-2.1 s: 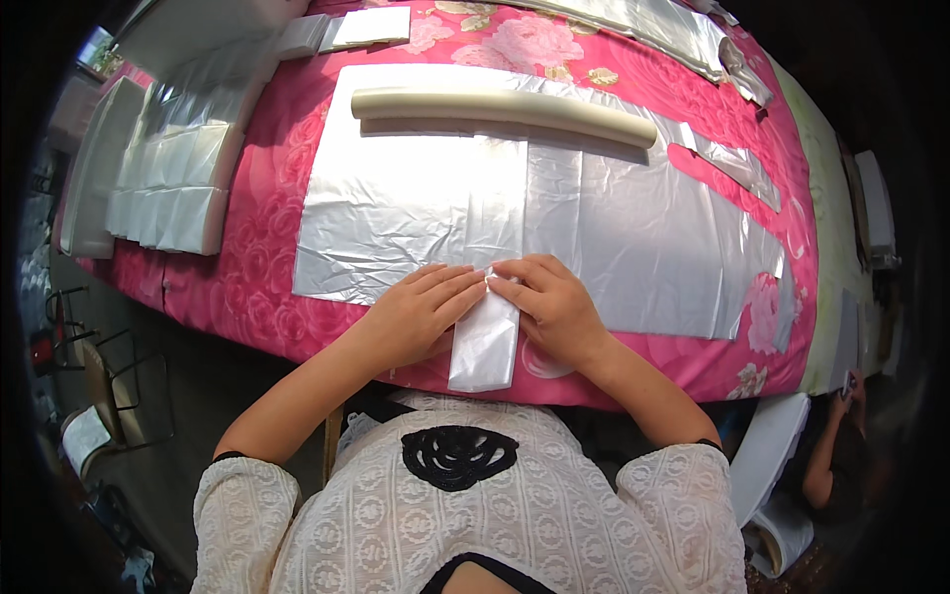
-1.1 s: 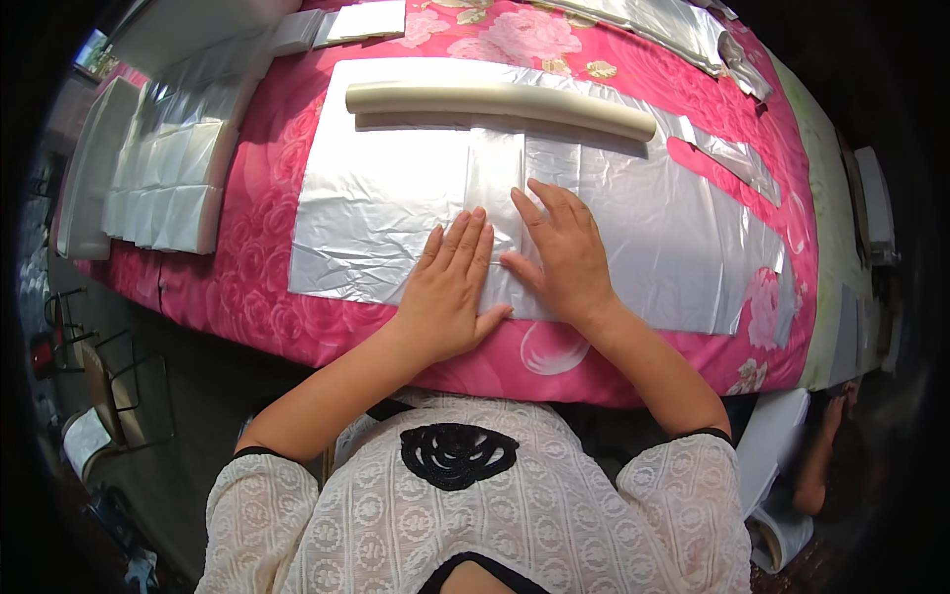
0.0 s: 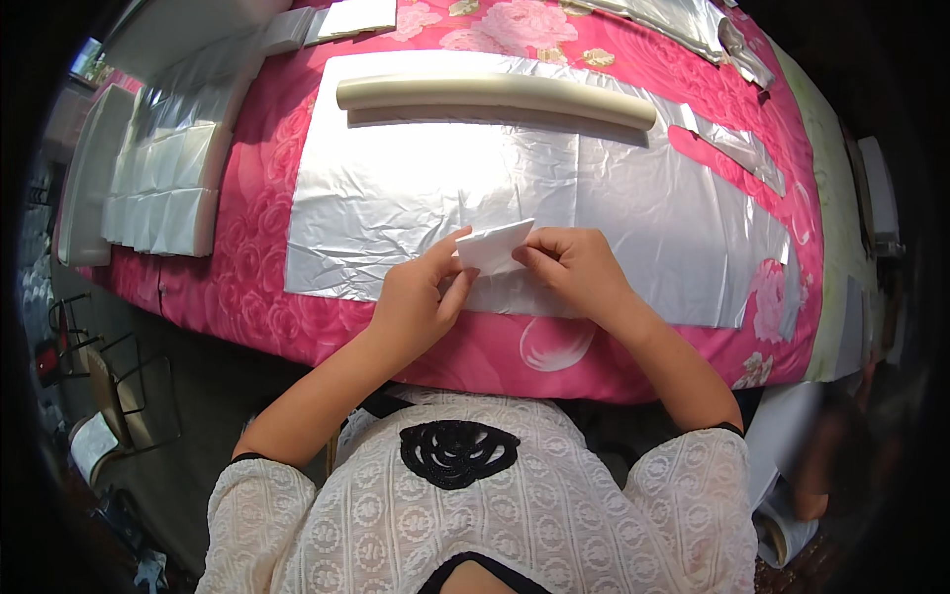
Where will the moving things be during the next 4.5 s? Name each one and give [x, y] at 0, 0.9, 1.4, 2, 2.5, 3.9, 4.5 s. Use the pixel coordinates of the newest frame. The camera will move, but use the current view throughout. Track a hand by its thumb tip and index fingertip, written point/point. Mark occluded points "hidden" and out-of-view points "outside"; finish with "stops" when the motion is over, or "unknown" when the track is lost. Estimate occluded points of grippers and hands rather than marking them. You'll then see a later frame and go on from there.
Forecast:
cream plastic rolling tube: [499, 91] [499, 91] [499, 91] [499, 91] [499, 91] [623, 233] [641, 232]
translucent white plastic bag: [494, 248] [493, 244] [457, 259] [352, 255] [399, 15] [396, 7] [396, 7]
translucent white plastic bag: [537, 190] [537, 190] [537, 190] [537, 190] [537, 190] [537, 194] [573, 201]
left hand: [473, 283]/[465, 230] [530, 287]/[494, 190] [392, 383]/[406, 383] [346, 355]/[329, 314] [376, 363]/[365, 320] [626, 329]/[649, 256] [605, 262]/[606, 256]
right hand: [523, 256]/[520, 253] [524, 259]/[546, 237] [411, 315]/[419, 223] [382, 231]/[385, 224] [409, 17]/[428, 14] [778, 262]/[782, 252] [605, 362]/[617, 309]

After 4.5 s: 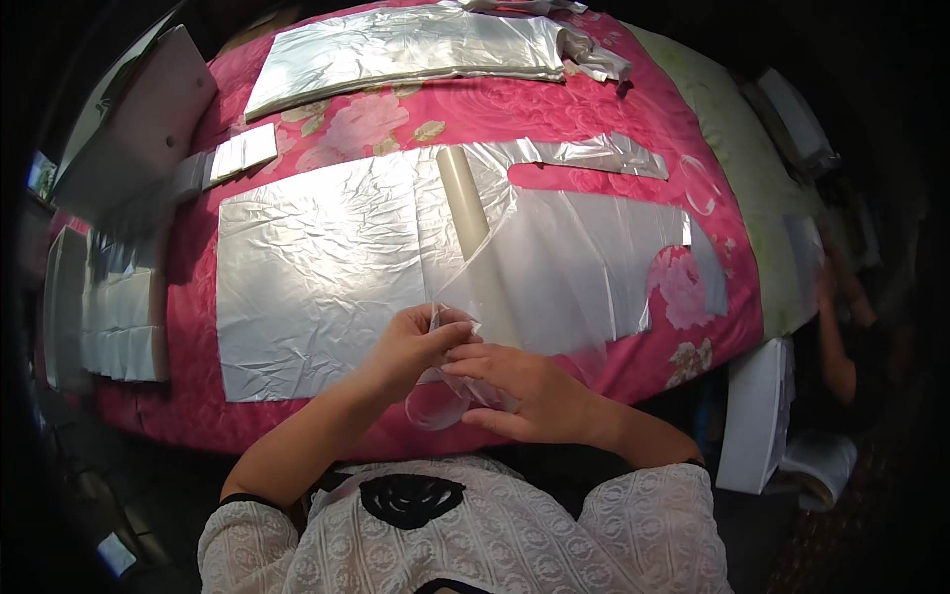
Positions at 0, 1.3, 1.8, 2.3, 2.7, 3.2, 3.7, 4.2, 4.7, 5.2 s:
cream plastic rolling tube: [488, 282] [503, 290] [502, 287] [502, 287] [502, 287] [502, 287] [499, 287] [315, 304] [241, 322] [229, 333]
translucent white plastic bag: [453, 267] [430, 265] [428, 264] [431, 264] [422, 264] [366, 255] [363, 269] [309, 284] [272, 282] [286, 281]
left hand: [458, 322]/[465, 314] [483, 317]/[476, 260] [490, 326]/[471, 261] [493, 327]/[477, 263] [490, 328]/[471, 264] [495, 315]/[484, 260] [490, 334]/[465, 258] [254, 397]/[232, 352] [289, 450]/[248, 416] [228, 484]/[281, 455]
right hand: [471, 410]/[462, 363] [516, 425]/[547, 420] [490, 154]/[477, 172] [704, 134]/[692, 132] [527, 65]/[507, 53] [198, 404]/[172, 320] [507, 323]/[493, 272] [307, 466]/[279, 440] [229, 349]/[211, 319] [204, 296]/[216, 256]

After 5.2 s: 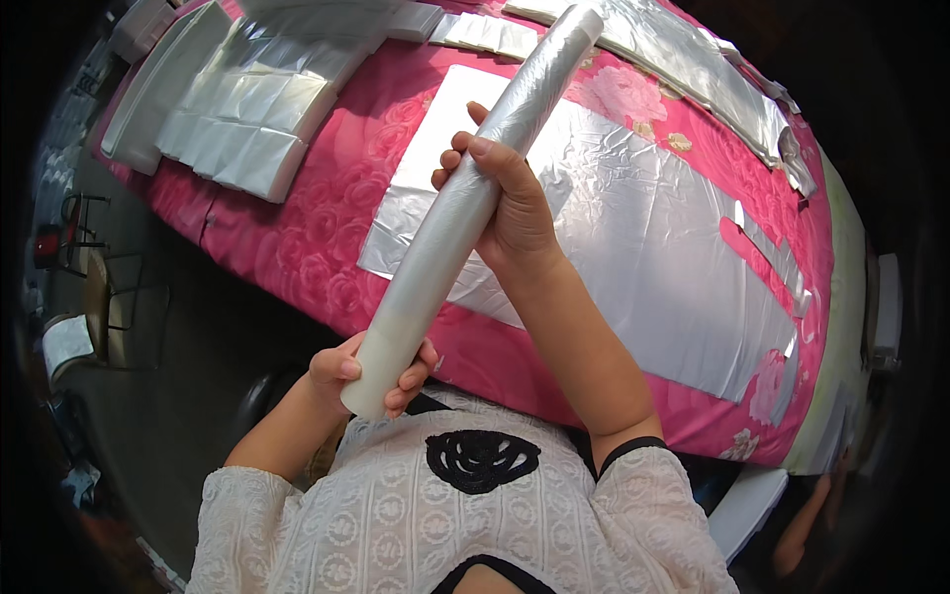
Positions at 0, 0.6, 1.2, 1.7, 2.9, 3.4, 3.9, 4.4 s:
cream plastic rolling tube: [472, 200] [526, 227] [491, 298] [475, 311] [557, 281] [564, 276] [622, 155] [623, 157]
translucent white plastic bag: [484, 178] [544, 190] [526, 266] [512, 278] [576, 252] [566, 251] [562, 265] [565, 288]
left hand: [347, 367]/[427, 357] [446, 393]/[488, 365] [424, 365]/[431, 380] [416, 385]/[425, 392] [525, 401]/[557, 331] [541, 424]/[559, 353] [512, 406]/[548, 362] [519, 394]/[523, 362]
right hand: [481, 144]/[474, 111] [528, 180]/[523, 153] [618, 156]/[614, 154] [588, 198]/[589, 208] [633, 163]/[637, 157] [580, 296]/[579, 251] [613, 207]/[614, 169] [574, 319]/[559, 289]

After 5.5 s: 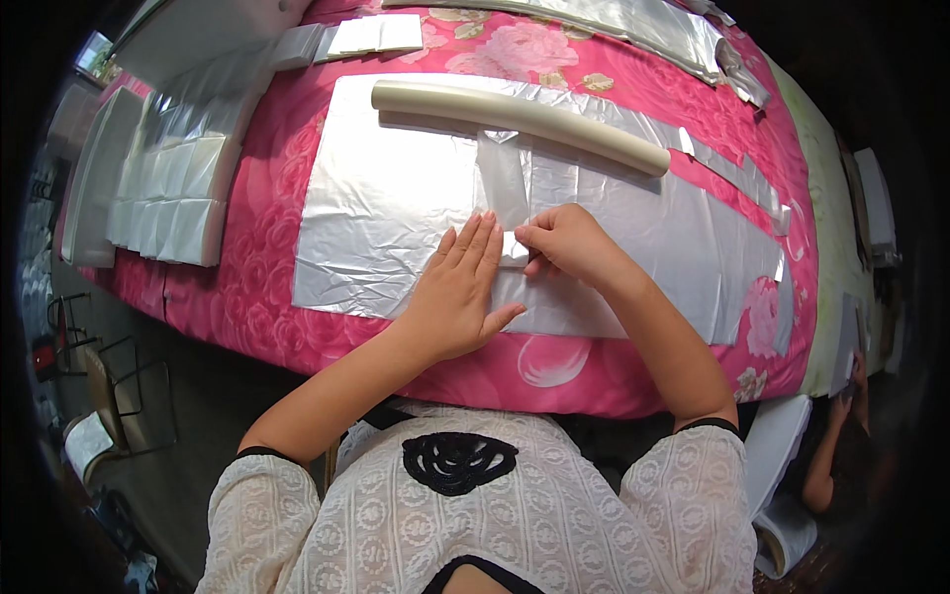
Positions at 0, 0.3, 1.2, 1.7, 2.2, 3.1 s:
translucent white plastic bag: [505, 230] [501, 225] [504, 276] [498, 240] [504, 244] [497, 234]
left hand: [516, 306]/[496, 227] [511, 306]/[497, 230] [477, 342]/[498, 301] [481, 261]/[474, 224] [496, 271]/[504, 216] [532, 277]/[490, 192]
right hand: [516, 232]/[520, 248] [521, 251]/[520, 199] [530, 301]/[518, 293] [527, 249]/[529, 260] [519, 233]/[536, 260] [547, 268]/[560, 245]

